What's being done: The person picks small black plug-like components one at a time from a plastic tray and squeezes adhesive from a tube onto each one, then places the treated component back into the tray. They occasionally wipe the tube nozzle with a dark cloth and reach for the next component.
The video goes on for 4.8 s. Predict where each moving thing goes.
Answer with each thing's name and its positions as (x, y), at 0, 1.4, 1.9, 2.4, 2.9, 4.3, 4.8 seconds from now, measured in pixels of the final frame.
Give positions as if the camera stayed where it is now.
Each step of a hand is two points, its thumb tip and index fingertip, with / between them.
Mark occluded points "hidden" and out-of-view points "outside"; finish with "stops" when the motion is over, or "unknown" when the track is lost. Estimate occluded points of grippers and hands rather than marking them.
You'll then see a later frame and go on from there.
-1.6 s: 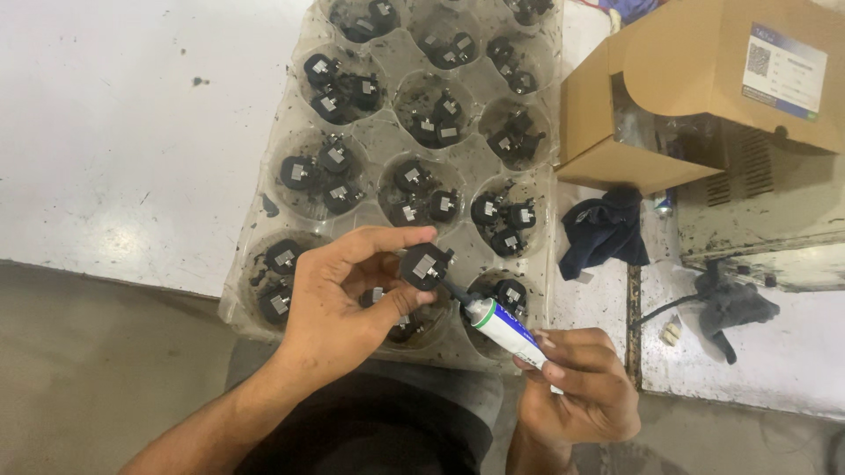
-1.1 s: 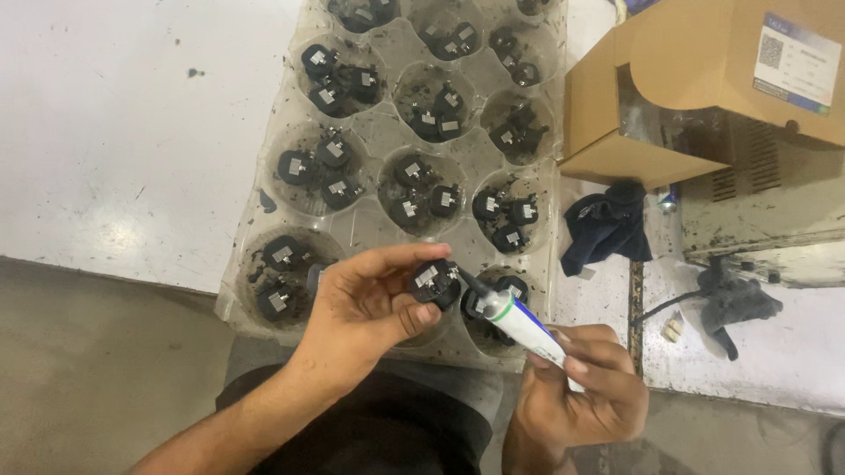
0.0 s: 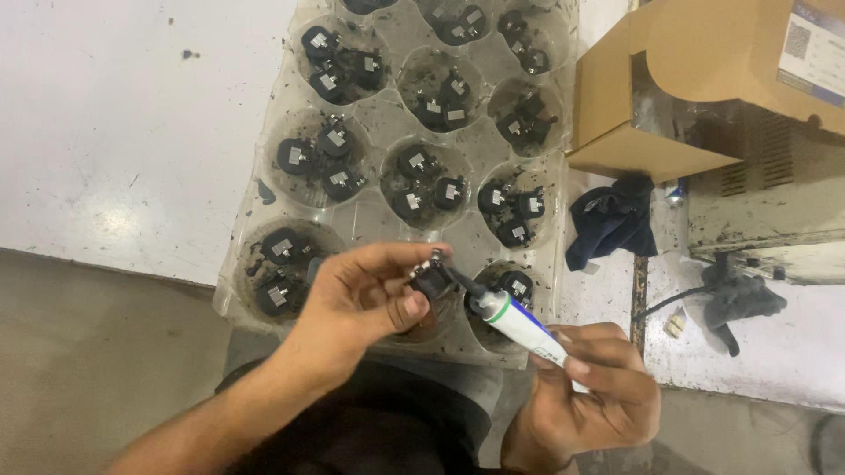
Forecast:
white and blue adhesive tube: (524, 327) (592, 343) (550, 336) (510, 356) (510, 354) (515, 350) (534, 350)
small black plug-like component: (432, 277) hidden outside hidden hidden hidden hidden
small black plug-like component: (362, 4) outside (422, 221) (419, 283) (424, 286) (437, 302) (443, 296)
left hand: (431, 294)/(443, 242) (371, 5)/outside (387, 248)/(359, 193) (410, 309)/(421, 253) (422, 314)/(432, 254) (431, 328)/(442, 282) (438, 325)/(448, 266)
right hand: (546, 340)/(583, 366) (605, 365)/(633, 380) (561, 350)/(595, 363) (523, 358)/(562, 382) (536, 377)/(561, 384) (531, 351)/(565, 383) (547, 354)/(589, 378)

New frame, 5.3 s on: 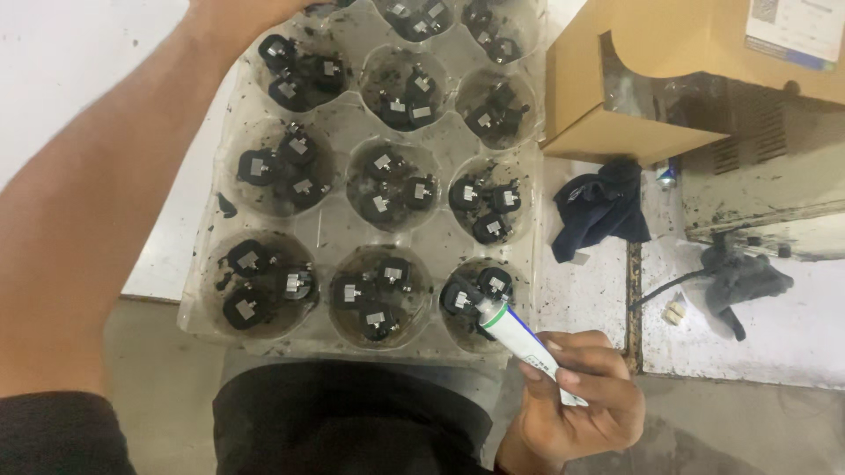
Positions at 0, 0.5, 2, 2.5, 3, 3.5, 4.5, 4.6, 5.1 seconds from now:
white and blue adhesive tube: (520, 339) (532, 331) (514, 352) (490, 355) (493, 357) (492, 357) (503, 352) (501, 352) (559, 348)
small black plug-like component: (392, 108) (392, 108) (398, 290) (403, 292) (404, 293) (401, 289) (421, 313) (420, 314) (394, 165)
right hand: (533, 352)/(573, 375) (542, 347)/(579, 363) (519, 363)/(563, 381) (513, 367)/(540, 383) (518, 380)/(542, 386) (520, 369)/(544, 383) (533, 365)/(557, 378) (530, 363)/(557, 379) (568, 355)/(611, 380)

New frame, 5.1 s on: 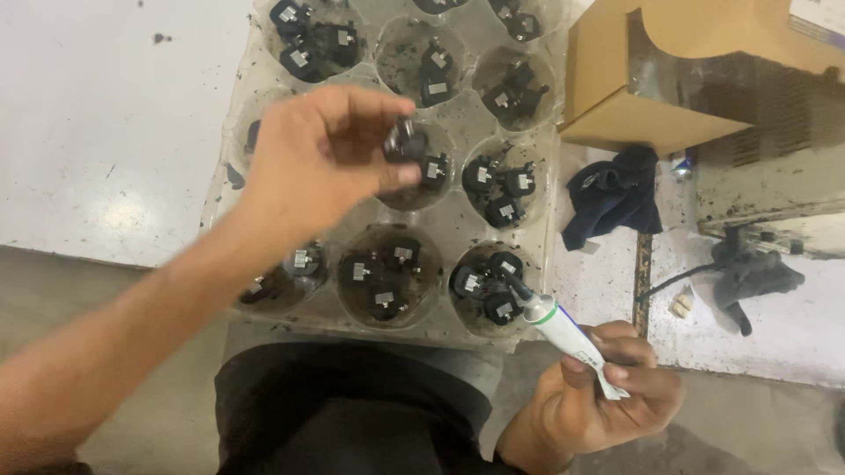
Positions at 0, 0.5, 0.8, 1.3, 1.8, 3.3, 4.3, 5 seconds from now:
white and blue adhesive tube: (568, 335) (561, 343) (557, 345) (547, 345) (577, 341) (495, 344) (506, 338) (546, 341)
small black plug-like component: (405, 142) (393, 60) stops
small black plug-like component: (437, 62) (437, 62) (437, 62) (433, 113) (428, 169) (406, 277) (428, 299) (423, 292)
left hand: (400, 177)/(400, 119) (378, 79)/(356, 44) (377, 63)/(372, 32) (440, 64)/(438, 26) (444, 198)/(451, 139) (395, 303)/(410, 247) (419, 322)/(437, 273) (424, 314)/(436, 256)
right hand: (577, 343)/(620, 369) (563, 356)/(605, 376) (564, 357)/(606, 374) (554, 357)/(584, 373) (591, 361)/(619, 366) (525, 366)/(544, 372) (523, 342)/(560, 373) (556, 349)/(604, 374)

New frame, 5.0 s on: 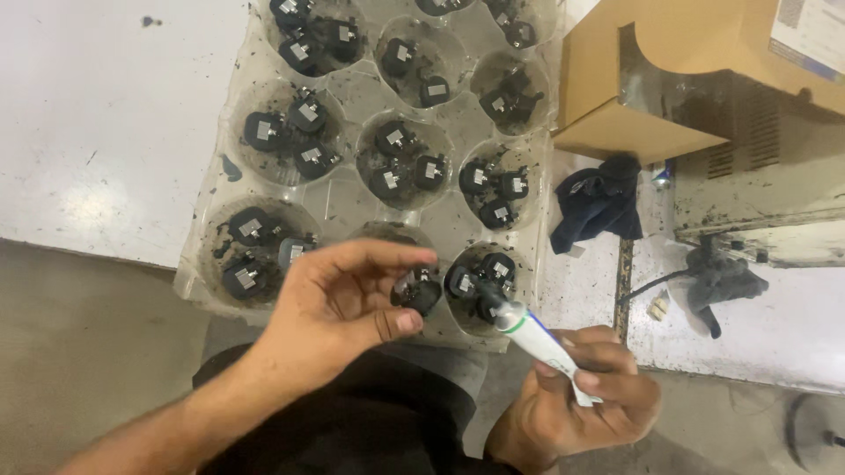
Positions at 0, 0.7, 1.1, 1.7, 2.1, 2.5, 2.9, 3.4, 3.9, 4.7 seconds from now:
white and blue adhesive tube: (536, 340) (551, 340) (545, 339) (584, 345) (537, 327) (505, 340) (499, 335) (496, 337) (498, 339) (511, 344)
small black plug-like component: (419, 290) (436, 51) (436, 53) (437, 58) stops
small black plug-like component: (434, 91) (434, 91) (436, 87) (460, 92) (380, 248) (412, 277) (408, 268) (412, 269) (412, 267) (436, 297)
left hand: (420, 312)/(433, 255) (441, 68)/(405, 20) (402, 78)/(429, 67) (424, 114)/(446, 82) (383, 274)/(345, 232) (421, 300)/(422, 248) (403, 291)/(417, 236) (410, 295)/(421, 235) (410, 294)/(417, 232) (429, 322)/(445, 276)
right hand: (546, 349)/(591, 373) (564, 356)/(597, 377) (551, 350)/(586, 370) (596, 365)/(623, 370) (543, 343)/(578, 351) (513, 346)/(557, 368) (516, 338)/(549, 361) (519, 340)/(544, 364) (517, 341)/(545, 370) (524, 341)/(563, 380)

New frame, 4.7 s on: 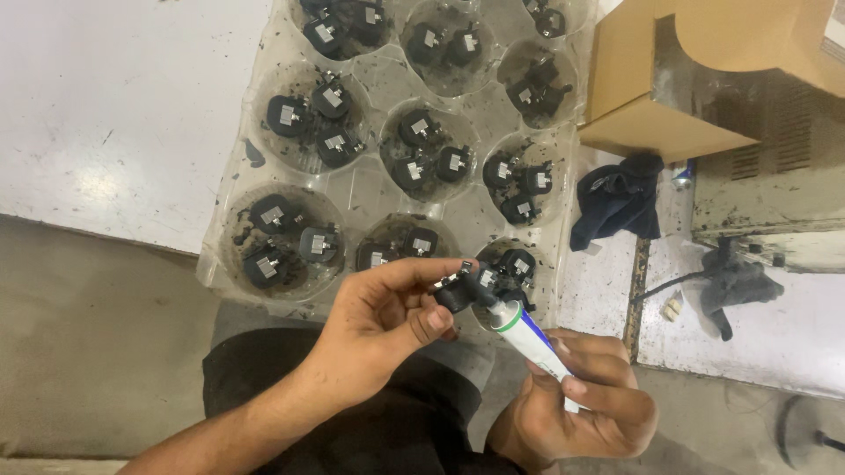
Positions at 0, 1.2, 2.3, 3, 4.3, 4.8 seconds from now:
white and blue adhesive tube: (528, 340) (609, 378) (570, 357) (541, 343) (510, 349) (512, 351)
small black plug-like component: (454, 290) (455, 70) (453, 81) stops
small black plug-like component: hidden hidden outside (470, 261) (443, 295) (437, 292)
left hand: (447, 315)/(463, 269) (431, 88)/(457, 48) outside (436, 313)/(436, 235) (427, 312)/(442, 253) (422, 310)/(433, 253)
right hand: (541, 338)/(581, 378) (625, 391)/(656, 419) (580, 372)/(608, 395) (546, 351)/(581, 366) (530, 353)/(560, 379) (530, 355)/(561, 380)

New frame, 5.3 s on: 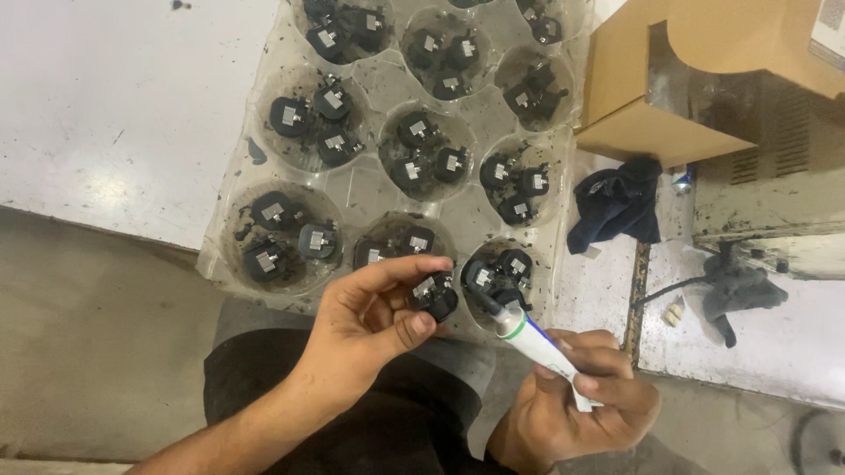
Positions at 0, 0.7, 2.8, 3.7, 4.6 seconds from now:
white and blue adhesive tube: (537, 346) (515, 347) (577, 340) (537, 345) (499, 346)
small black plug-like component: (434, 294) (438, 301) hidden outside hidden
small black plug-like component: hidden hidden outside (405, 274) (417, 283)
left hand: (432, 321)/(440, 267) (429, 324)/(447, 281) outside (406, 294)/(400, 246) (409, 302)/(423, 249)
right hand: (547, 349)/(592, 377) (531, 347)/(567, 376) (583, 353)/(611, 375) (543, 348)/(582, 374) (519, 355)/(548, 374)

